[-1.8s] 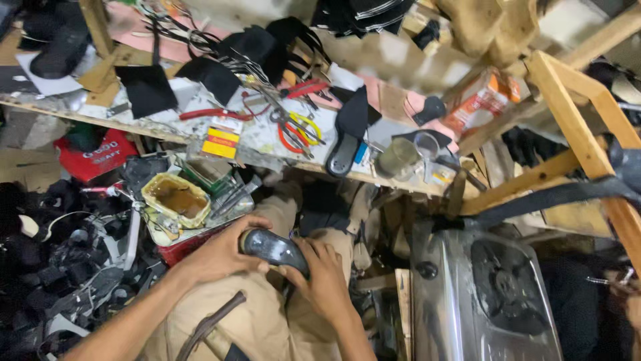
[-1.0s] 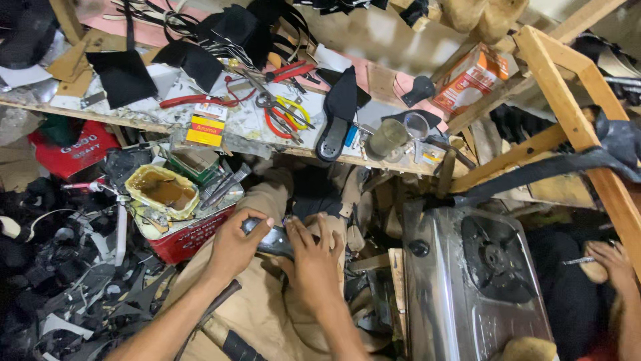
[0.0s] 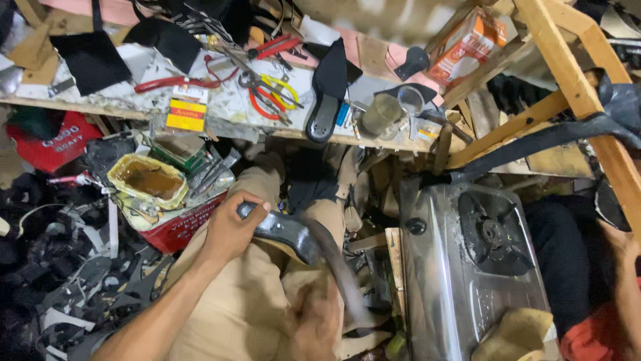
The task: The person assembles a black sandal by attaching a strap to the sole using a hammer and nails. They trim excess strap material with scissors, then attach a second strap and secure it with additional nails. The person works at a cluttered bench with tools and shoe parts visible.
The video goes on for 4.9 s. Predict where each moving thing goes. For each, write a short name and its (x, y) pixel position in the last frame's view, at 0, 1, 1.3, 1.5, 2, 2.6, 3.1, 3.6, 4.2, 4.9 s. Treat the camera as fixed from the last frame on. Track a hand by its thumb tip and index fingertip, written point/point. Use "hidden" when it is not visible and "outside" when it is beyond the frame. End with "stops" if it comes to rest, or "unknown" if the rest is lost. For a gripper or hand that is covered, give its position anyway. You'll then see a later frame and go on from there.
wooden shoe last with black sole: (283, 233) (291, 236) (284, 234) (284, 234) (286, 242) (255, 230) (266, 237) (289, 245) (286, 243) (283, 243)
hammer with black-taped handle: (325, 293) (304, 270) (314, 293) (320, 287) (247, 316) (227, 324) (227, 324) (266, 320) (292, 282) (300, 282)
left hand: (266, 208)/(260, 208) (270, 207)/(262, 207) (265, 208)/(258, 207) (266, 208)/(258, 207) (262, 210)/(254, 208) (246, 254)/(250, 211) (266, 214)/(255, 218) (275, 212)/(265, 218) stops
right hand: (303, 279)/(313, 260) (299, 287)/(300, 252) (297, 285)/(299, 259) (306, 286)/(311, 257) (268, 310)/(273, 276) (267, 254)/(275, 217) (263, 258)/(276, 220) (259, 326)/(265, 299) (300, 298)/(295, 280) (299, 294)/(298, 271)

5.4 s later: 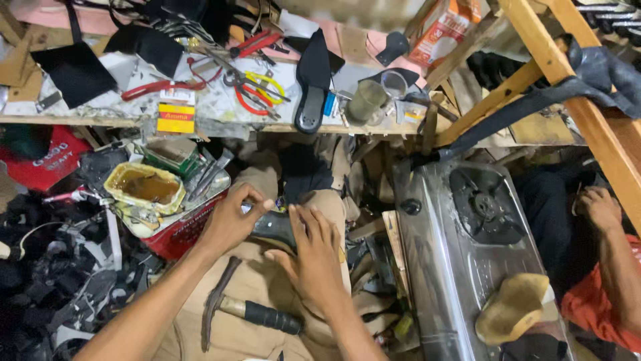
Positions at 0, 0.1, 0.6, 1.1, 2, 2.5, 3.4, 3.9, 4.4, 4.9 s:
wooden shoe last with black sole: (279, 227) (273, 224) (259, 221) (282, 239) (262, 231) (257, 229) (252, 223) (258, 225) (258, 224) (278, 236)
left hand: (270, 204)/(258, 202) (267, 203)/(256, 199) (247, 241)/(250, 201) (287, 282)/(315, 220) (312, 270)/(319, 225) (314, 232)/(324, 218) (315, 219)/(323, 209) (320, 227)/(324, 209) (310, 243)/(306, 211) (324, 271)/(327, 228)
right hand: (270, 256)/(293, 211) (267, 243)/(281, 204) (269, 239)/(273, 204) (305, 252)/(329, 215) (335, 254)/(327, 238) (258, 66)/(258, 67) (276, 68)/(278, 65) (271, 66)/(270, 60) (281, 65)/(280, 61) (349, 254)/(347, 249)

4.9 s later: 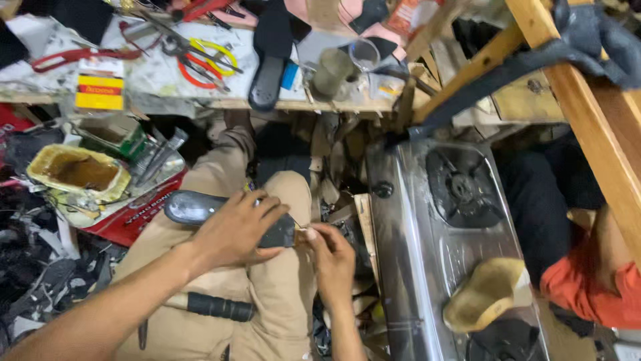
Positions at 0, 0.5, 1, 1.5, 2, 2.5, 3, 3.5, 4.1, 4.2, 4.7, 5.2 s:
wooden shoe last with black sole: (225, 216) (223, 219) (217, 214) (228, 220) (235, 217) (234, 219) (234, 220) (232, 221) (232, 220) (232, 220) (235, 222) (239, 220)
hammer with black-taped handle: (195, 303) (195, 303) (195, 303) (198, 307) (327, 316) (312, 273) (342, 303) (326, 295) (319, 282) (340, 298) (337, 298) (310, 278)
left hand: (279, 253)/(284, 206) (284, 240)/(290, 229) (281, 240)/(279, 231) (282, 243)/(284, 235) (288, 247)/(290, 240) (286, 246)/(284, 239) (288, 245)/(285, 238) (288, 246)/(287, 238) (286, 248)/(286, 241) (285, 244)/(283, 239) (287, 256)/(296, 228) (292, 262)/(298, 225)
right hand: (309, 234)/(308, 229) (291, 241)/(291, 237) (278, 250)/(294, 218) (176, 336)/(183, 303) (327, 328)/(333, 296) (313, 290)/(302, 296) (350, 302)/(359, 271) (321, 292)/(312, 272) (321, 288)/(312, 274) (331, 289)/(317, 284) (345, 302)/(348, 277) (321, 285)/(323, 263)

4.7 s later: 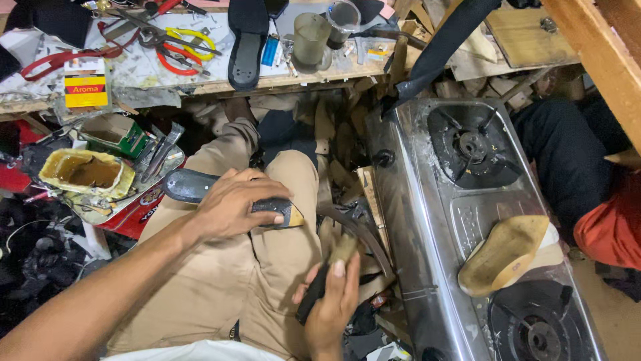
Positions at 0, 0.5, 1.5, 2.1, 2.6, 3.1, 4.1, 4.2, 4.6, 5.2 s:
wooden shoe last with black sole: (220, 195) (224, 192) (225, 185) (184, 187) (130, 233) (130, 224) (103, 196) (108, 195) (147, 209) (152, 244)
hammer with black-taped handle: (335, 264) (306, 246) (296, 289) hidden hidden hidden hidden hidden hidden hidden
scissors with orange and yellow handles: (168, 41) (168, 41) (168, 41) (168, 41) (168, 41) (162, 20) (172, 6) (171, 34) (225, 212) (215, 224)
left hand: (277, 225)/(285, 196) (283, 231)/(286, 193) (281, 222)/(297, 188) (75, 102)/(132, 84) (68, 184)/(94, 169) (111, 211)/(117, 194) (73, 152)/(108, 157) (75, 157)/(109, 159) (130, 169)/(156, 183) (117, 206)/(156, 191)
right hand: (339, 264)/(344, 242) (314, 251)/(318, 230) (289, 289)/(291, 271) (226, 258)/(255, 205) (199, 262)/(198, 248) (180, 34)/(175, 12) (168, 27)/(183, 26) (169, 64)/(180, 61) (233, 246)/(231, 193) (229, 251)/(221, 209)

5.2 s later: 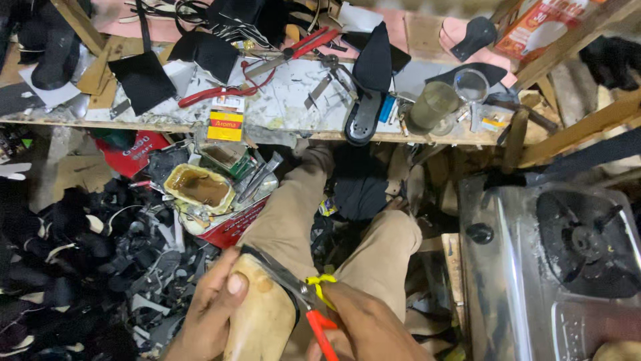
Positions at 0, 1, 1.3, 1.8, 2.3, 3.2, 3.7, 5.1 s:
wooden shoe last with black sole: (260, 316) (250, 321) (249, 308) (180, 248) (96, 262) (120, 214) (119, 187) (170, 223)
scissors with orange and yellow handles: (309, 297) (303, 287) (310, 263) (335, 243) (289, 300) (301, 275) (292, 259) (311, 225)
left hand: (242, 275)/(265, 253) (240, 284)/(259, 262) (252, 264)/(262, 260) (226, 296)/(216, 223) (165, 294)/(172, 260) (214, 244)/(219, 214) (203, 237)/(214, 202) (244, 261)/(220, 223)
right hand: (324, 335)/(321, 286) (312, 327)/(312, 270) (299, 292)/(296, 274) (303, 257)/(303, 242) (288, 354)/(300, 278) (300, 299)/(302, 263) (295, 280)/(296, 267) (276, 243)/(288, 216)

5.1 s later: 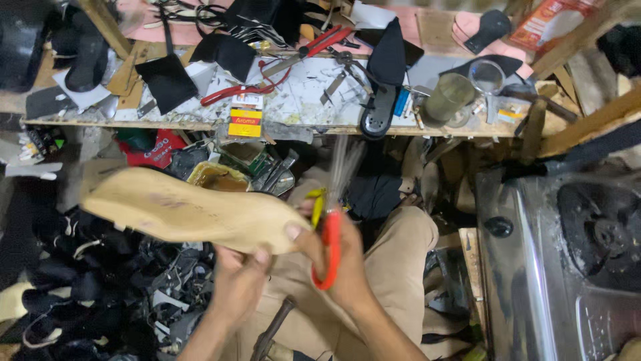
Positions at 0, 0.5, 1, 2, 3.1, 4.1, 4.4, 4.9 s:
wooden shoe last with black sole: (195, 214) (229, 253) (266, 296) (244, 318) (179, 293) (192, 288) (210, 258) (238, 246)
scissors with orange and yellow handles: (330, 216) (225, 283) (317, 210) (296, 292) (298, 265) (302, 247) (320, 147) (292, 92)
left hand: (265, 252)/(240, 216) (251, 264)/(269, 265) (255, 254)/(269, 221) (204, 273)/(236, 257) (216, 266)/(232, 252) (231, 260)/(230, 225) (195, 190)/(215, 192) (217, 209)/(242, 206)
right hand: (298, 232)/(308, 206) (255, 270)/(243, 233) (287, 246)/(303, 200) (314, 317)/(318, 289) (305, 289)/(319, 255) (311, 271)/(328, 241) (319, 164)/(334, 143) (322, 53)/(307, 37)

